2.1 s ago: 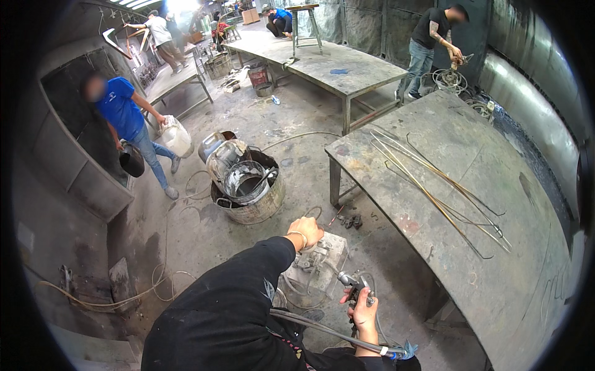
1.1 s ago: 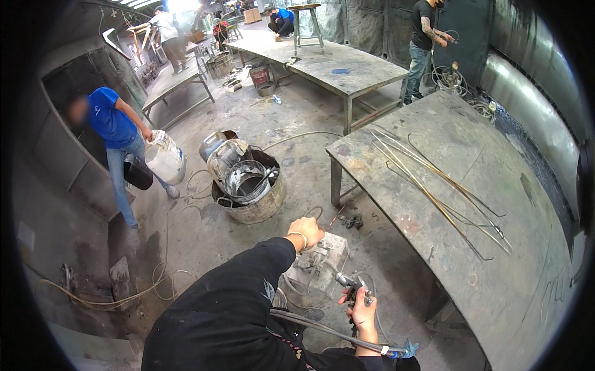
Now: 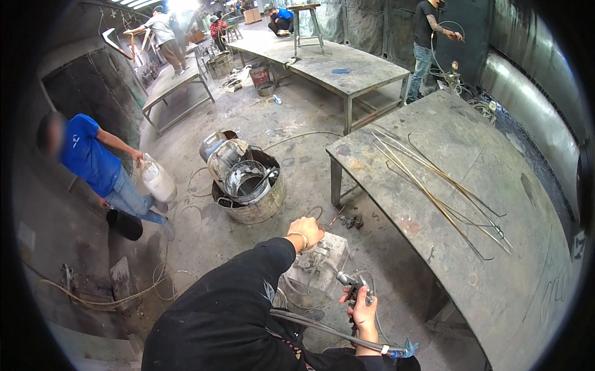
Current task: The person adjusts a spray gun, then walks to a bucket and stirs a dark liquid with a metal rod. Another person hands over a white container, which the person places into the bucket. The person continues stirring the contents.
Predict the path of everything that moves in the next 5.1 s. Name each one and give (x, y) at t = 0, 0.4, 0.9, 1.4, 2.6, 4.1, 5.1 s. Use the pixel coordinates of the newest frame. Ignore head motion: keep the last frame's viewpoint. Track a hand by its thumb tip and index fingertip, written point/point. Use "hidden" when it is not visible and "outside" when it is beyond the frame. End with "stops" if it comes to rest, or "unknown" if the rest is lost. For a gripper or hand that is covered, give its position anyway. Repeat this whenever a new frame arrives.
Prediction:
metal spray gun with hoses: (354, 286) (354, 285) (352, 285) (352, 285) (354, 285) (355, 285) (379, 316)
right hand: (364, 283)/(345, 291) (364, 283)/(345, 291) (363, 283)/(343, 290) (363, 282)/(343, 290) (365, 282)/(345, 290) (366, 282)/(345, 291) (415, 309)/(375, 310)

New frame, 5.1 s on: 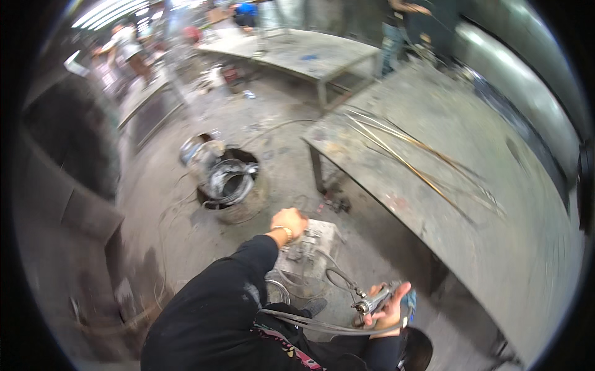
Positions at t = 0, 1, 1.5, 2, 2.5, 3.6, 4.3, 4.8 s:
metal spray gun with hoses: (377, 299) (406, 309) (392, 297) (353, 269) (344, 270) (311, 266) (323, 269) (333, 269)
right hand: (413, 287)/(371, 294) (434, 293)/(396, 323) (422, 288)/(379, 309) (366, 265)/(341, 273) (351, 268)/(334, 278) (324, 266)/(303, 275) (330, 272)/(313, 281) (342, 274)/(324, 278)

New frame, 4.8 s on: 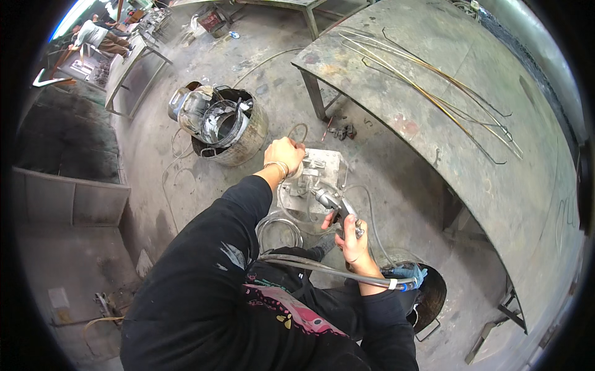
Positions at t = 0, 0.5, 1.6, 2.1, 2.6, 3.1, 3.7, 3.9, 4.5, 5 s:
metal spray gun with hoses: (338, 207) (332, 211) (308, 209) (306, 210) (309, 200) (313, 201) (311, 197) (319, 197) (317, 198) (313, 198)
left hand: (302, 147)/(294, 149) (296, 144)/(289, 146) (291, 142)/(290, 149) (291, 141)/(289, 148) (301, 145)/(290, 151) stops
right hand: (349, 213)/(329, 218) (338, 219)/(323, 223) (316, 210)/(302, 231) (314, 214)/(300, 232) (319, 201)/(304, 228) (321, 201)/(307, 226) (323, 193)/(303, 217) (330, 195)/(309, 218) (326, 199)/(308, 219) (321, 197)/(306, 223)

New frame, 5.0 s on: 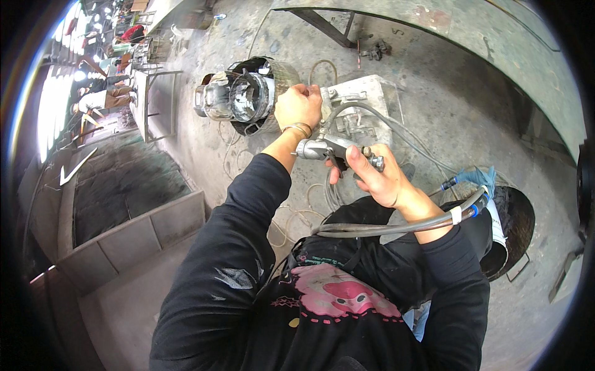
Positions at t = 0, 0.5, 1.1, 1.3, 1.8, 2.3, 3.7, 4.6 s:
metal spray gun with hoses: (337, 151) (336, 147) (344, 145) (354, 146) (476, 109) (550, 140) (464, 109) (344, 163)
left hand: (315, 87)/(308, 97) (315, 87)/(308, 96) (313, 87)/(307, 97) (313, 87)/(307, 96) (319, 86)/(316, 93) (319, 86)/(316, 93) (315, 82)/(316, 90) (322, 254)/(326, 257)
right hand: (343, 149)/(343, 183) (344, 141)/(341, 175) (354, 142)/(339, 159) (358, 147)/(358, 171) (473, 103)/(461, 119) (550, 130)/(535, 135) (450, 114)/(447, 123) (361, 164)/(350, 152)

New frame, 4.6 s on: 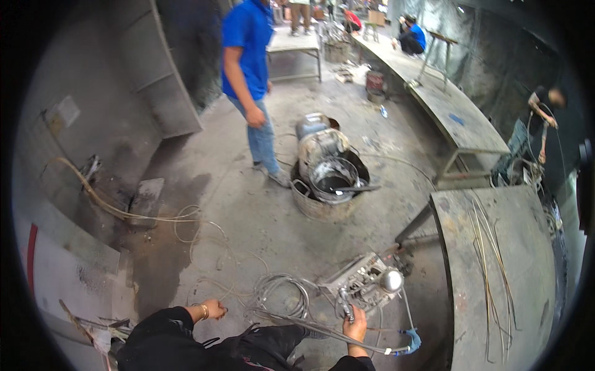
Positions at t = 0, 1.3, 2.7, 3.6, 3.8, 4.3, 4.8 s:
metal spray gun with hoses: (348, 308) (308, 299) hidden hidden hidden hidden hidden
left hand: (226, 311)/(223, 314) (154, 308)/(153, 314) (175, 166)/(176, 166) (226, 93)/(227, 94) (225, 96)/(225, 96) (239, 87)/(238, 88) (304, 48)/(304, 48)
right hand: (346, 316)/(352, 305) (269, 305)/(270, 321) (230, 120)/(233, 128) (311, 70)/(315, 75) (248, 117)/(252, 121) (296, 71)/(296, 75) (311, 93)/(307, 94)

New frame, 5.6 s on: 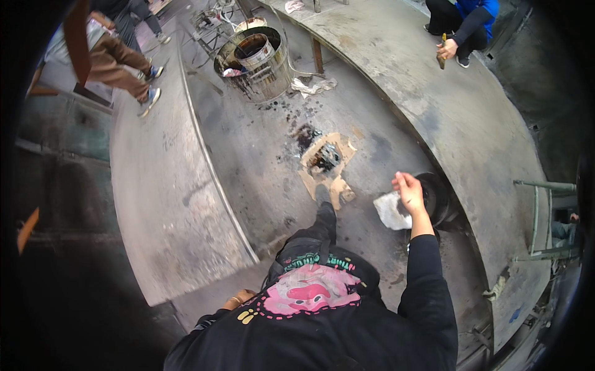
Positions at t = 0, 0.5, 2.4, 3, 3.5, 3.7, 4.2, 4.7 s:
left hand: (254, 294)/(256, 294) (215, 133)/(217, 128) (206, 72)/(207, 72) (207, 73)/(208, 75) stops
right hand: (397, 175)/(395, 179) (347, 228)/(349, 235) (278, 52)/(278, 59) (260, 39)/(265, 42) (247, 42)/(248, 40) (249, 42)/(250, 40) (246, 45)/(247, 43) (250, 50)/(255, 54)

